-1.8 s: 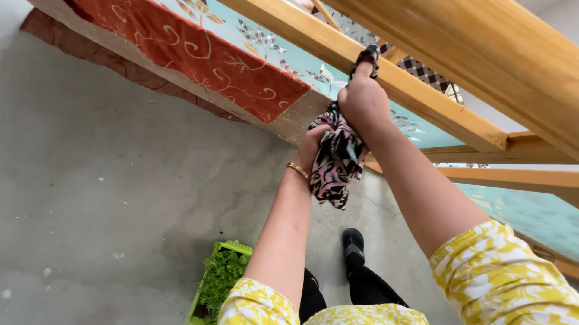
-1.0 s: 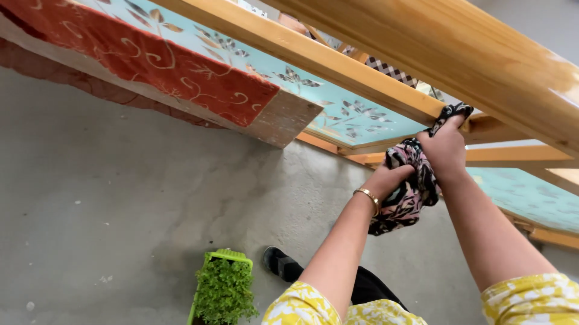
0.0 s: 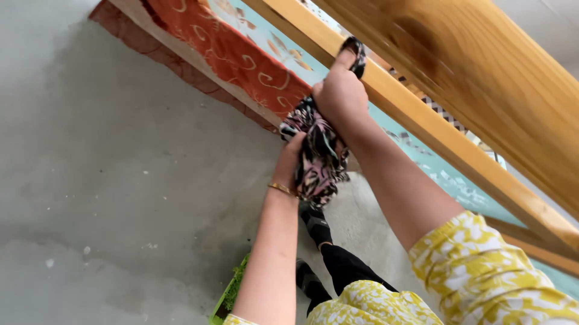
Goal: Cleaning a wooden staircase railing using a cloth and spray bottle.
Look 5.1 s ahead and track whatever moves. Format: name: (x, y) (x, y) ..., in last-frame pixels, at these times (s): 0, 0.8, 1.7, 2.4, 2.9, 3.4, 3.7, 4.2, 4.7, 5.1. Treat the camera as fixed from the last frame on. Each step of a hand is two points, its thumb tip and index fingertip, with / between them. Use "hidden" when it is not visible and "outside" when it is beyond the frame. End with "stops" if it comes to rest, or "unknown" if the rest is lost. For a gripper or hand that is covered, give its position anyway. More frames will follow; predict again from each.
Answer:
black and pink patterned cloth: (319, 152) (244, 99) (262, 113) (362, 198) (113, 113) (14, 6) outside outside outside outside
left hand: (308, 131)/(326, 130) (236, 73)/(254, 69) (253, 81)/(273, 82) (366, 177)/(370, 181) (111, 130)/(132, 104) (1, 19)/(37, 20) outside outside outside outside
right hand: (321, 83)/(356, 56) (251, 30)/outside (260, 34)/outside (392, 145)/(415, 131) outside outside outside outside outside outside

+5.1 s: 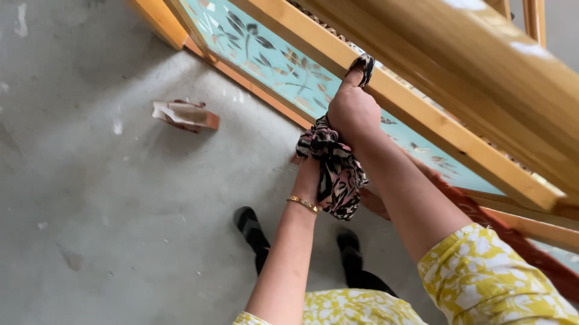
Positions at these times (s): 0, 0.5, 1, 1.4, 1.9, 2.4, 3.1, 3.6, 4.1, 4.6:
black and pink patterned cloth: (336, 166) (215, 85) outside (192, 56) (285, 127) (391, 220) (451, 265) (410, 305) (152, 267) outside
left hand: (322, 139)/(338, 142) (197, 54)/(215, 56) outside (170, 38)/(185, 37) (278, 115)/(283, 114) (383, 207)/(383, 208) (449, 265)/(443, 267) (369, 316)/(375, 265) outside outside
right hand: (341, 101)/(370, 68) (218, 11)/outside outside outside (270, 40)/(278, 3) (406, 148)/(425, 123) (488, 219)/(497, 206) (533, 301)/(488, 272) (312, 213)/(315, 216) (254, 123)/(266, 124)

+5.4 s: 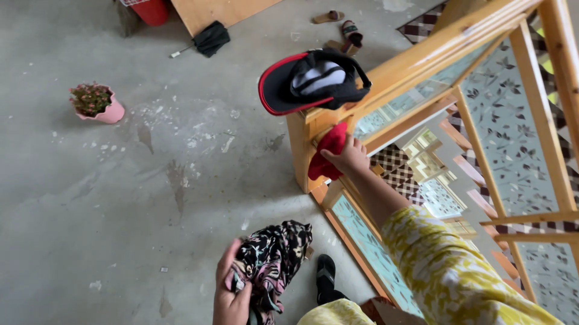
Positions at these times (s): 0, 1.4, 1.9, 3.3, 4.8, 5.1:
black and pink patterned cloth: (271, 262) (199, 119) (204, 134) (206, 130) (323, 72) (323, 79)
red cloth: (328, 152) (322, 84) (311, 60) (292, 105) (373, 188) (387, 239)
black cap with red trim: (313, 82) (197, 48) (210, 73) (208, 55) (414, 135) (424, 177)
left hand: (248, 278)/(229, 242) (172, 79)/(182, 96) (182, 97)/(186, 108) (178, 87)/(180, 105) (339, 69)/(346, 58) (327, 52)/(326, 42)
right hand: (322, 155)/(349, 134) (304, 100)/(327, 73) (284, 68)/(302, 53) (297, 102)/(297, 94) (414, 154)/(410, 153) (427, 197)/(426, 195)

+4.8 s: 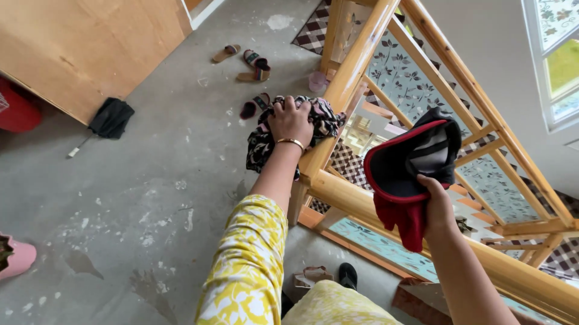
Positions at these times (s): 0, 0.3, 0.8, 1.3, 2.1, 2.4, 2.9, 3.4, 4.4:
black and pink patterned cloth: (291, 131) (284, 131) (242, 180) (243, 213) (254, 206) (240, 212) (211, 294) (367, 267) (366, 210)
red cloth: (402, 219) (440, 260) (428, 218) (359, 130) (376, 139) (381, 149) (419, 202) (446, 296) outside
black cap with red trim: (414, 160) (441, 191) (404, 151) (297, 158) (298, 150) stops
left hand: (306, 123)/(308, 110) (277, 106)/(269, 97) (250, 183)/(243, 179) (247, 196)/(237, 184) (260, 186)/(242, 170) (245, 189)/(233, 186) (223, 263)/(235, 245) (372, 242)/(372, 218) (366, 233)/(366, 194)
right hand: (422, 175)/(411, 172) (452, 207)/(442, 201) (415, 170)/(410, 175) (331, 150)/(307, 119) (348, 150)/(326, 108) (354, 154)/(339, 110) (425, 185)/(409, 172) (472, 289)/(460, 269) outside/(496, 322)

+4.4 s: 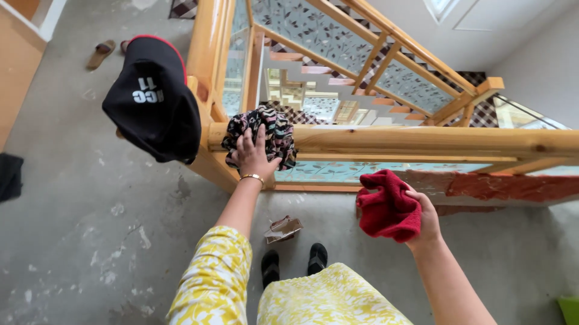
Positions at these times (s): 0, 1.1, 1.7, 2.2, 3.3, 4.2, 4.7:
black and pink patterned cloth: (261, 137) (308, 156) hidden hidden hidden hidden hidden
red cloth: (389, 206) (470, 295) outside outside outside outside outside
left hand: (280, 161)/(262, 125) (487, 274)/(474, 252) outside outside outside outside outside
right hand: (408, 191)/(381, 176) (513, 302)/(488, 286) outside outside outside outside outside

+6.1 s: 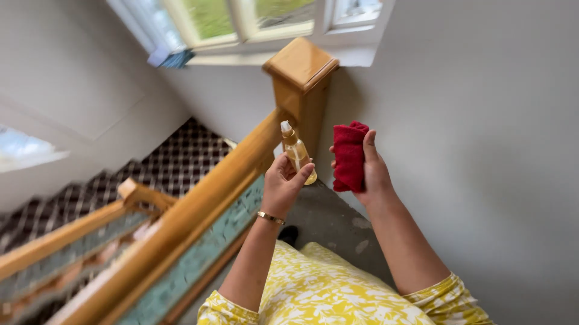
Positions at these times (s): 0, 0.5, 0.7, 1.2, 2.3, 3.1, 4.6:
red cloth: (349, 157) (298, 314) outside outside hidden hidden hidden
small amber spray bottle: (297, 153) outside outside outside hidden hidden hidden
left hand: (309, 166)/(304, 154) outside outside outside unknown
right hand: (377, 133)/(345, 134) (297, 286)/(271, 290) outside outside unknown

